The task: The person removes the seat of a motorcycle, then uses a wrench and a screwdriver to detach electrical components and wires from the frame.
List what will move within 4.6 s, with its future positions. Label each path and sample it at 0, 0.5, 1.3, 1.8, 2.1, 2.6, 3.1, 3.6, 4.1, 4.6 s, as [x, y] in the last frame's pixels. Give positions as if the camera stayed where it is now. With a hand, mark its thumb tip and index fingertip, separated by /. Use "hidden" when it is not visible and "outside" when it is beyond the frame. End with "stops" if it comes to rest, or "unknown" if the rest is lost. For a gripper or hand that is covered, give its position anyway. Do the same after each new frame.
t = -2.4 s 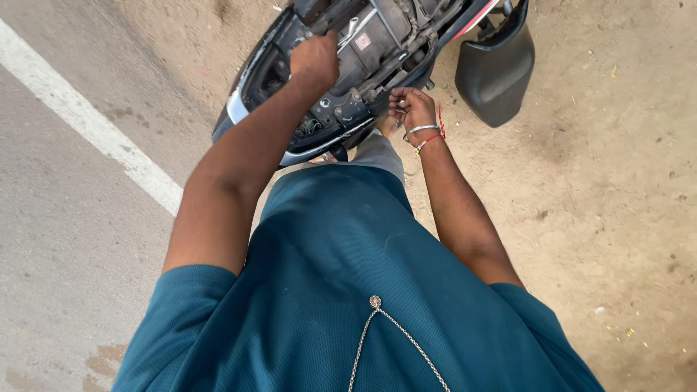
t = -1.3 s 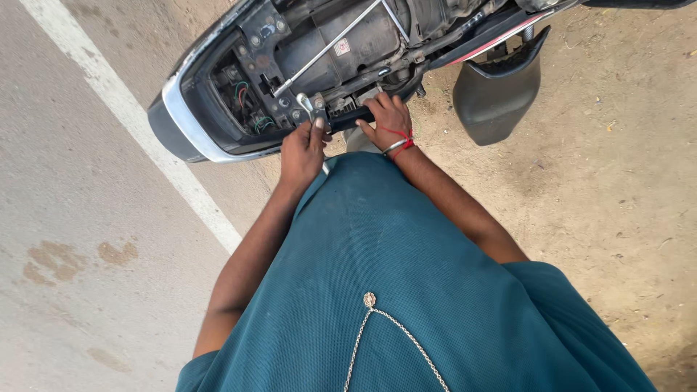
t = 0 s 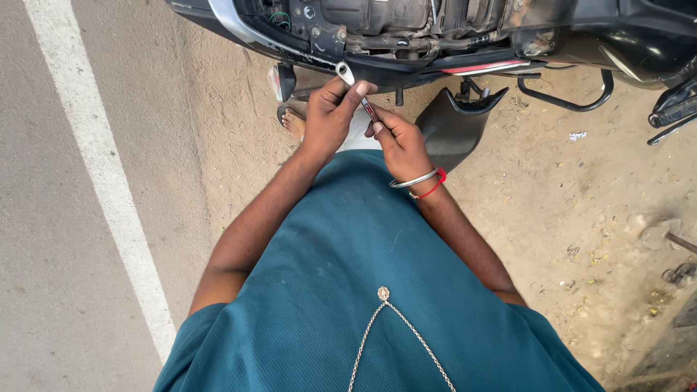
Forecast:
silver offset ring wrench: [366, 105] [390, 114] [337, 80] [346, 87] [343, 87] [339, 89] [334, 90] [333, 93] [324, 96] [307, 102]
left hand: [365, 85]/[373, 87] [342, 89]/[358, 96] [359, 82]/[333, 98] [366, 89]/[343, 97] [365, 86]/[339, 97] [368, 92]/[344, 103] [364, 96]/[349, 103] [362, 103]/[341, 114] [358, 105]/[349, 116] [348, 112]/[342, 117]
right hand: [375, 122]/[366, 99] [398, 106]/[389, 106] [344, 79]/[337, 72] [351, 89]/[348, 86] [347, 89]/[341, 85] [347, 86]/[349, 96] [341, 89]/[340, 96] [337, 91]/[335, 103] [329, 96]/[325, 105] [313, 105]/[320, 114]

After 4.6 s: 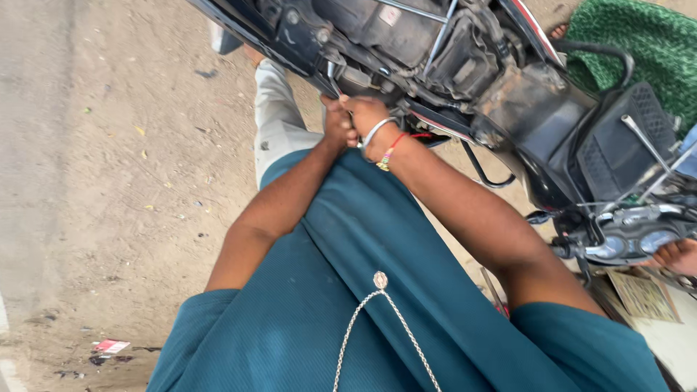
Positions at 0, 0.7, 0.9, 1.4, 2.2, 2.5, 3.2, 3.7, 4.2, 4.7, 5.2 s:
silver offset ring wrench: [339, 94] [347, 81] [351, 95] [352, 88] [342, 77] [341, 79] [349, 89] [343, 76] [338, 71] [352, 64] [347, 70]
left hand: [354, 103]/[345, 104] [372, 104]/[354, 95] [369, 107]/[343, 97] [367, 98]/[341, 89] [359, 94]/[343, 89] [367, 96]/[342, 84] [365, 101]/[343, 93] [362, 90]/[344, 84] [349, 86]/[340, 82] [375, 84]/[345, 67] [360, 74]/[336, 76]
right hand: [343, 99]/[345, 113] [362, 101]/[351, 88] [357, 113]/[346, 91] [357, 98]/[355, 81] [343, 78]/[339, 68] [344, 83]/[342, 72] [357, 102]/[347, 83] [342, 80]/[336, 71] [340, 81]/[339, 69] [357, 67]/[354, 55] [333, 83]/[353, 76]

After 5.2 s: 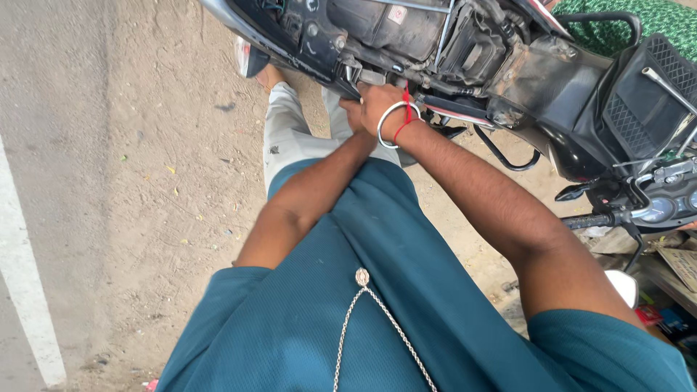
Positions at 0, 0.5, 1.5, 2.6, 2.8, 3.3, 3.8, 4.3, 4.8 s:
silver offset ring wrench: [358, 93] [356, 90] [357, 93] [361, 88] [355, 86] [357, 82] [375, 81] [373, 87] [361, 92]
left hand: [369, 89]/[347, 95] [374, 97]/[346, 100] [370, 94]/[343, 98] [324, 70]/[324, 74] [313, 51]/[316, 62] [311, 9]/[323, 54] outside/[348, 59] [336, 1]/[336, 64] [333, 14]/[331, 67]
right hand: [348, 107]/[365, 96] [362, 112]/[372, 103] [366, 98]/[365, 93] [374, 89]/[376, 96] [368, 84]/[371, 89] [378, 88]/[369, 94] [387, 90]/[378, 87] [380, 78]/[367, 78] [367, 81]/[354, 90]

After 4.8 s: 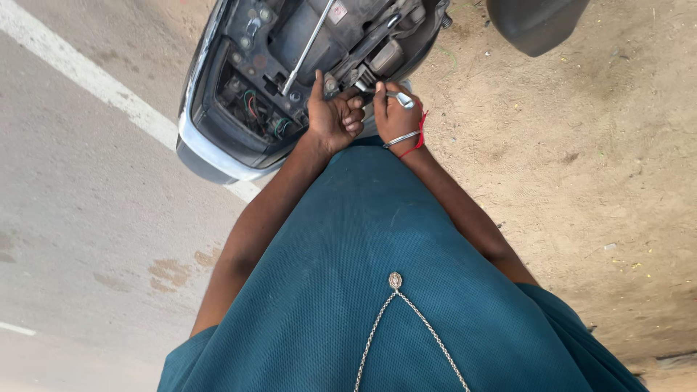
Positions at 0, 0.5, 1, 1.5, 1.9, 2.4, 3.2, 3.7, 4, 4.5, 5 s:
silver offset ring wrench: [387, 94] [391, 81] [398, 61] [402, 50] [397, 49] [395, 55] [390, 55] [382, 65] [355, 75] [390, 49] [390, 50]
left hand: [315, 74]/[360, 93] [367, 121]/[354, 93] [367, 122]/[350, 93] [369, 116]/[350, 84] [363, 119]/[345, 84] [364, 118]/[348, 88] [360, 113]/[345, 78] [362, 112]/[348, 73] [365, 108]/[351, 71] [357, 118]/[342, 81] [354, 120]/[339, 81]
right hand: [378, 84]/[382, 97] [381, 71]/[380, 82] [395, 49]/[401, 50] [425, 34]/[411, 56] [416, 26]/[430, 17] [415, 32]/[414, 38] [403, 39]/[418, 38] [386, 52]/[377, 65] [350, 73]/[358, 80] [404, 30]/[395, 39] [410, 26]/[402, 36]

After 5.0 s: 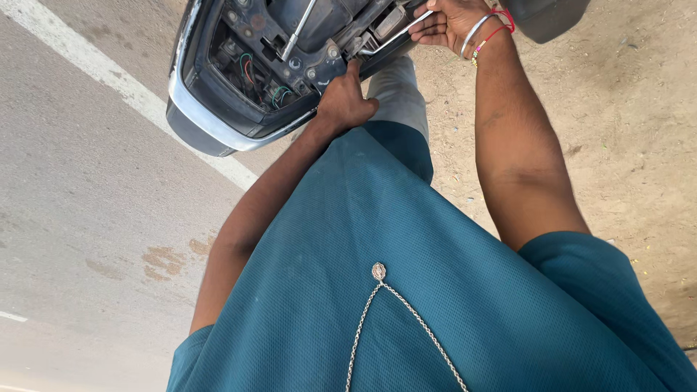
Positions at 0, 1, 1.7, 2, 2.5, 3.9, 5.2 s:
silver offset ring wrench: [406, 29] [405, 26] [408, 25] [387, 49] [365, 62] [401, 15] [368, 63]
right hand: [429, 2]/[419, 14] outside/[418, 12] [426, 3]/[416, 15] [392, 40]/[389, 46] [362, 61]/[371, 65] outside/[401, 8] [362, 59]/[369, 57]

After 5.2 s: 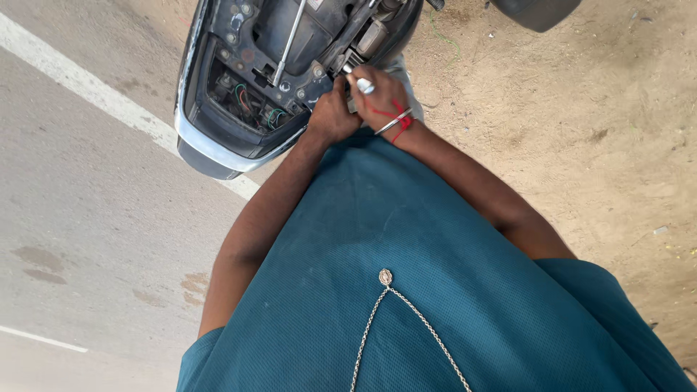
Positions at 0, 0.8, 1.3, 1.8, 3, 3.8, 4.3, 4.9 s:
silver offset ring wrench: [356, 78] [386, 43] [386, 39] [361, 71] [386, 36] [360, 52] [374, 35] [384, 34]
right hand: [351, 76]/[356, 73] [394, 24]/[387, 38] [390, 23]/[383, 36] [356, 75]/[358, 72] [393, 10]/[385, 27] [352, 55]/[358, 45] [380, 9]/[374, 23] [398, 13]/[387, 25]

